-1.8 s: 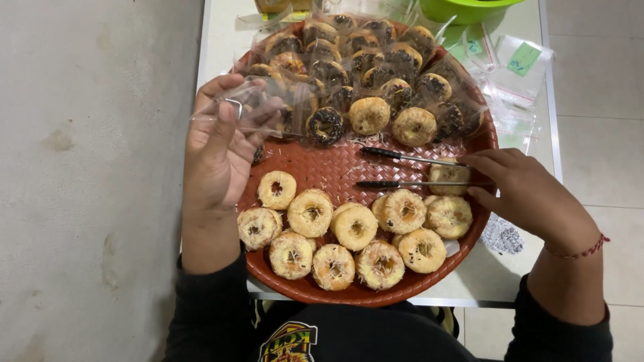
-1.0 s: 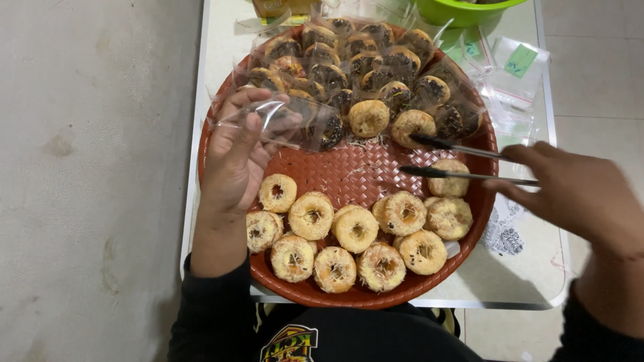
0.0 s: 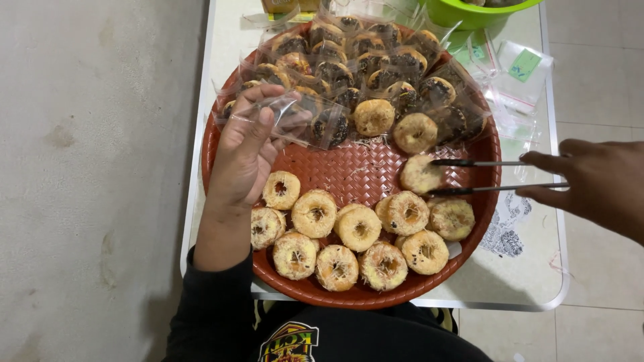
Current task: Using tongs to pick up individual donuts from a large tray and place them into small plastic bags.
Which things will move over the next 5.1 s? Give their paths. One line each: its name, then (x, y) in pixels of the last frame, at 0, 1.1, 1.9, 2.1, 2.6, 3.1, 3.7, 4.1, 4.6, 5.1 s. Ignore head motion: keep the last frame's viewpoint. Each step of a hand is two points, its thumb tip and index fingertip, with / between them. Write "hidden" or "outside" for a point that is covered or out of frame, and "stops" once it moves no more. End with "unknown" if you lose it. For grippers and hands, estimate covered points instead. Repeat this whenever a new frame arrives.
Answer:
black-tipped metal tongs: (498, 176) (485, 146) (502, 181) (490, 181) (474, 181) (467, 180) (436, 159) (418, 162) stops
cheese-topped donut: (421, 174) (406, 173) (406, 173) (406, 173) (399, 169) (394, 169) (361, 142) (343, 145) (347, 142) (350, 137)
small clear plastic bag: (290, 116) (291, 117) (291, 117) (292, 116) (291, 118) (291, 117) (300, 116) (306, 120) (311, 125) (318, 127)
left hand: (271, 112)/(278, 96) (273, 110)/(280, 95) (278, 111)/(282, 94) (279, 111)/(283, 94) (276, 109)/(283, 94) (277, 109)/(281, 93) (283, 110)/(281, 92) (296, 117)/(296, 92) (305, 125)/(305, 99) (310, 131)/(303, 85)
right hand: (521, 193)/(525, 154) (505, 165)/(520, 143) (531, 203)/(536, 163) (512, 202)/(515, 162) (506, 187)/(506, 170) (489, 202)/(491, 166) (458, 182)/(464, 148) (429, 179)/(446, 156) (433, 178)/(452, 155) (435, 175)/(453, 154)

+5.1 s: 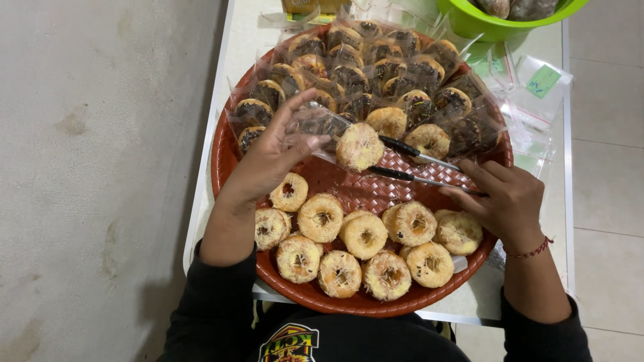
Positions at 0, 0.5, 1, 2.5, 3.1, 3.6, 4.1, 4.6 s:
black-tipped metal tongs: (429, 172) (430, 171) (424, 172) (411, 176) (414, 175) (417, 176) (422, 179) (419, 181)
cheese-topped donut: (359, 147) (361, 144) (355, 149) (341, 156) (339, 154) (336, 154) (342, 157) (346, 164)
small clear plastic bag: (327, 134) (332, 136) (340, 143) (339, 153) (338, 151) (338, 153) (344, 156) (350, 162)
left hand: (319, 138)/(315, 91) (322, 143)/(311, 87) (328, 161)/(312, 90) (331, 164)/(298, 86) (336, 161)/(304, 87) (337, 165)/(307, 86) (341, 170)/(322, 92) (346, 178)/(329, 101)
right hand: (441, 188)/(461, 168) (444, 187)/(463, 167) (438, 190)/(459, 169) (424, 195)/(448, 169) (428, 194)/(447, 172) (430, 195)/(449, 171) (441, 198)/(444, 174) (440, 198)/(440, 180)

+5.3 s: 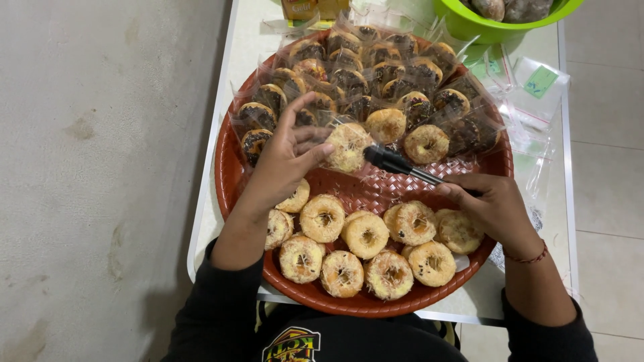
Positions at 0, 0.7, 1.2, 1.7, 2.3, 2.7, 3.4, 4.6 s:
black-tipped metal tongs: (423, 175) (421, 177) (416, 179) (409, 182) (409, 185) (430, 175) (434, 190) (442, 192)
cheese-topped donut: (348, 147) (337, 143) (339, 152) (334, 157) (332, 164) (318, 145) (334, 154) (483, 163)
small clear plastic bag: (348, 148) (341, 144) (343, 153) (343, 161) (343, 168) (332, 140) (339, 148) (489, 161)
left hand: (332, 148)/(312, 95) (332, 147)/(314, 96) (340, 158)/(324, 105) (339, 173)/(328, 114) (342, 171)/(343, 144) (318, 153)/(315, 126) (326, 166)/(320, 150) (326, 154)/(319, 152)
right hand: (441, 190)/(438, 181) (440, 195)/(440, 181) (437, 196)/(436, 184) (426, 195)/(430, 182) (429, 198)/(434, 183) (450, 195)/(461, 169) (455, 196)/(464, 176) (498, 174)/(499, 152)

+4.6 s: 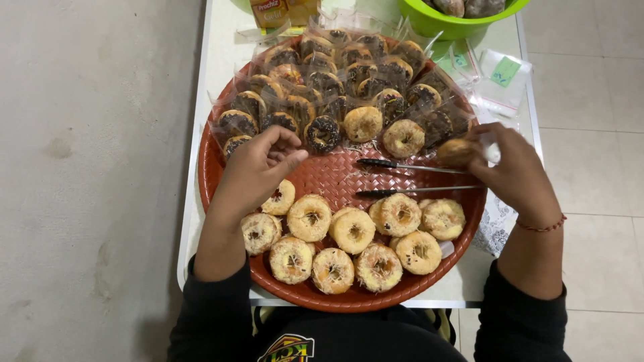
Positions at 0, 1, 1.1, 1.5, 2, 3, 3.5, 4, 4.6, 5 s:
small clear plastic bag: hidden hidden hidden hidden hidden (583, 140) (414, 169) (369, 173) (344, 161) (337, 161)
left hand: (305, 153)/(298, 152) (279, 162)/(271, 146) (278, 162)/(270, 144) (277, 162)/(271, 144) (284, 161)/(279, 156) (290, 165)/(290, 162) (357, 209)/(351, 162) (355, 180)/(349, 182) (340, 164)/(331, 168) (329, 163)/(332, 162)
right hand: (472, 160)/(470, 139) (414, 163)/(415, 151) (416, 164)/(414, 150) (418, 162)/(412, 152) (514, 146)/(538, 137) (596, 141)/(586, 135) (437, 163)/(437, 160) (390, 174)/(393, 160) (473, 136)/(466, 132) (557, 133)/(547, 119)

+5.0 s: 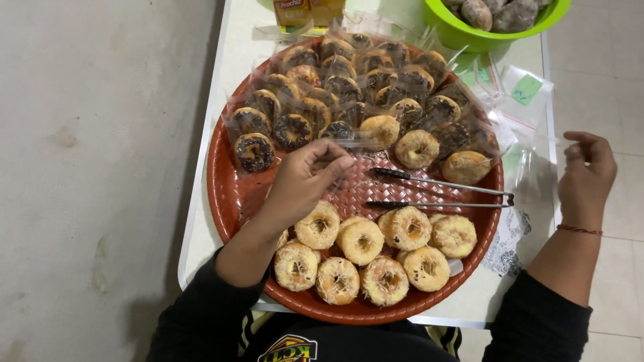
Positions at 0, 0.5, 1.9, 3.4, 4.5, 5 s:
small clear plastic bag: (354, 164) (357, 171) (389, 157) (385, 178) (328, 131) (319, 135)
left hand: (346, 165)/(348, 164) (357, 177)/(347, 172) (356, 169)/(353, 135) (377, 190)/(373, 115) (304, 126)/(313, 107) (295, 127)/(307, 108)
right hand: (576, 152)/(568, 137) (525, 141)/(545, 123) (412, 180)/(402, 173) (373, 228)/(359, 181) (476, 203)/(450, 171) (467, 205)/(451, 170)

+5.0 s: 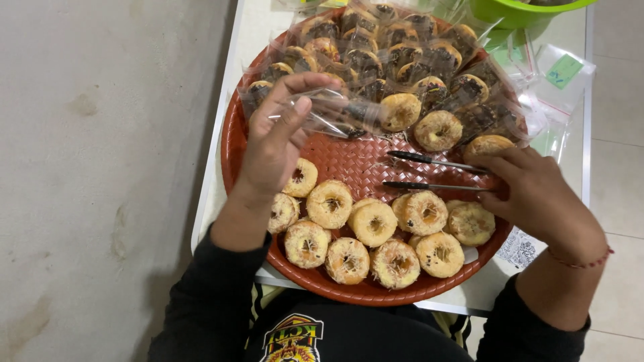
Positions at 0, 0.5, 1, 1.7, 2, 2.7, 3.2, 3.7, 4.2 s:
black-tipped metal tongs: (450, 176) (384, 173) (356, 164) (402, 161) (420, 171) (428, 171) (429, 166) (426, 161) (425, 162)
small cheese-topped ring donut: (300, 177) (300, 177) (300, 177) (330, 148) (351, 149) (359, 148) (359, 141) (358, 136) (357, 135)
small clear plastic bag: (334, 113) (303, 107) (307, 109) (304, 107) (310, 113) (327, 126) (325, 127) (330, 128) (333, 132)
left hand: (310, 103)/(323, 84) (279, 91)/(292, 75) (284, 93)/(299, 77) (284, 94)/(295, 76) (293, 102)/(306, 80) (312, 132)/(327, 100) (313, 134)/(325, 102) (313, 143)/(328, 99) (320, 155)/(315, 68)
right hand: (486, 195)/(471, 158) (415, 186)/(412, 174) (381, 163)/(393, 172) (435, 173)/(459, 195) (445, 183)/(437, 189) (451, 187)/(438, 189) (452, 182)/(442, 170) (448, 180)/(442, 163) (449, 179)/(437, 172)

